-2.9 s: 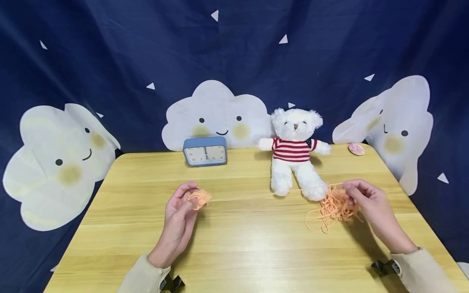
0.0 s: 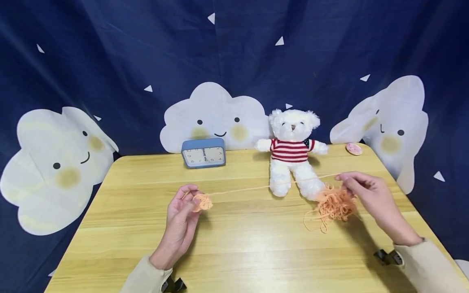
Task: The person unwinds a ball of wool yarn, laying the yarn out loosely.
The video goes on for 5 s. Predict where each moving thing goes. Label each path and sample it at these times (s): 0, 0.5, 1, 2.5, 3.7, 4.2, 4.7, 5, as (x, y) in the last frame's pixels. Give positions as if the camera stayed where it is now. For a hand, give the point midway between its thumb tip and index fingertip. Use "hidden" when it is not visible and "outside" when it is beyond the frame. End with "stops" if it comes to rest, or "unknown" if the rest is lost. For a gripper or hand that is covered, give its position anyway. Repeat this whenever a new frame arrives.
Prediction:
orange wool yarn: (203, 202) (202, 199) (205, 198) (206, 199) (201, 198) (207, 197) (214, 199) (212, 199)
left hand: (196, 195) (194, 195) (198, 193) (202, 194) (199, 193) (208, 195) (215, 197) (210, 196)
right hand: (339, 179) (374, 179) (345, 183) (316, 196) (357, 196) (318, 184) (245, 204) (254, 206)

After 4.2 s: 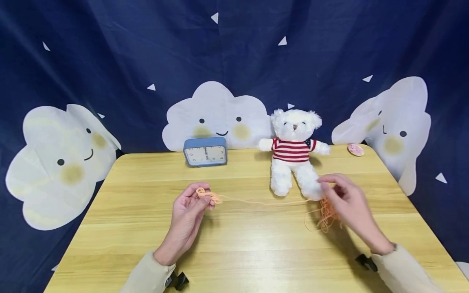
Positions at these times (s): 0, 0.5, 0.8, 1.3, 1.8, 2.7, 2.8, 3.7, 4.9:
orange wool yarn: (208, 195) (215, 198) (213, 197) (206, 195) (201, 193) stops
left hand: (209, 193) (216, 195) (211, 194) (202, 191) (199, 192) (200, 192) (200, 191) (200, 191) (189, 193)
right hand: (319, 184) (246, 203) (255, 204) (308, 196) (350, 192) (357, 191) (355, 187) (275, 202) (361, 189)

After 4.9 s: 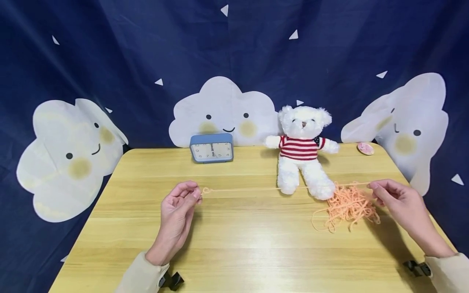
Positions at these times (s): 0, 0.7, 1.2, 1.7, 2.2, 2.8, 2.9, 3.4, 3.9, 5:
orange wool yarn: (205, 191) (210, 195) (227, 201) (248, 200) (269, 199) (346, 205) (347, 206) (356, 203) (351, 200) (351, 200)
left hand: (196, 189) (201, 188) (213, 191) (225, 211) (235, 207) (255, 208) (261, 207) (283, 206) (279, 205) (292, 214)
right hand: (372, 189) (336, 182) (238, 207) (272, 194) (310, 197) (360, 198) (361, 198) (299, 209) (324, 211) (324, 211)

